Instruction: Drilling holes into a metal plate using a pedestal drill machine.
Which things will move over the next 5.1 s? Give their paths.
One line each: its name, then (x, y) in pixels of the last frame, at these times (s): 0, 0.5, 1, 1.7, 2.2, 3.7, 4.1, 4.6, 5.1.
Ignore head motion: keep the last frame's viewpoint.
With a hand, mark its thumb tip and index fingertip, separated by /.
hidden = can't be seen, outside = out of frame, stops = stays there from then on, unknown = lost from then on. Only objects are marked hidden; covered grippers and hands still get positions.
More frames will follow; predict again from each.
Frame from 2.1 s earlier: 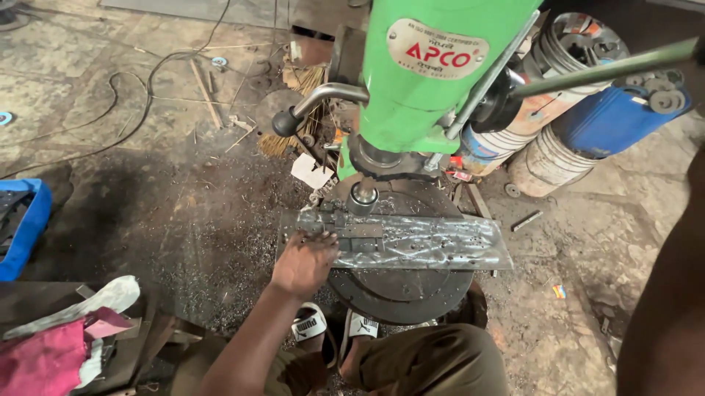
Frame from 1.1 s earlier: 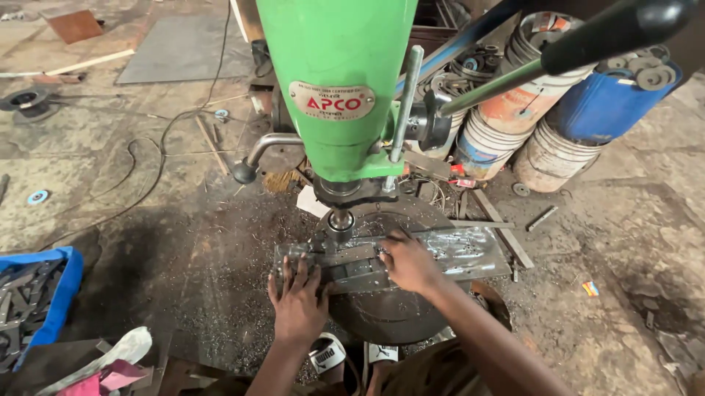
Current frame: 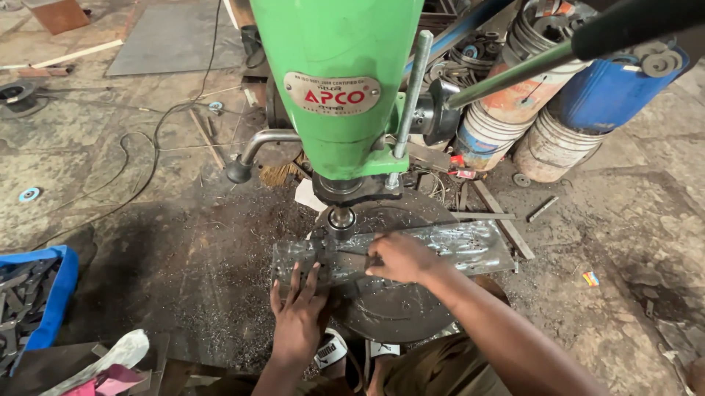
flat brownish steel strip: (359, 263) (402, 268) (407, 265) (391, 270) (370, 272) (370, 269) stops
dark steel bar: (350, 287) (360, 295) (359, 295) (358, 293) (363, 291) (368, 285) stops
left hand: (323, 308)/(327, 292) (331, 315)/(330, 290) (340, 306)/(333, 295) (337, 305)/(332, 287) (332, 312)/(331, 287) (346, 301)/(340, 287) stops
right hand: (371, 274)/(374, 259) (428, 274)/(431, 259) (423, 273)/(418, 258) (401, 262)/(405, 268) (395, 271)/(391, 255) (408, 289)/(409, 272) stops

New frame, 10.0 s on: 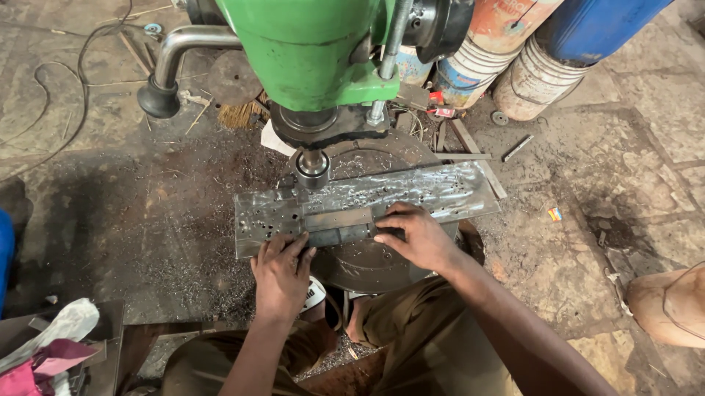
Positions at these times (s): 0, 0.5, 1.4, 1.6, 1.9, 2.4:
right hand: (377, 240)/(379, 226) (377, 240)/(379, 218) (376, 243)/(361, 207) (377, 245)/(361, 207) (377, 245)/(360, 208) (381, 242)/(372, 209)

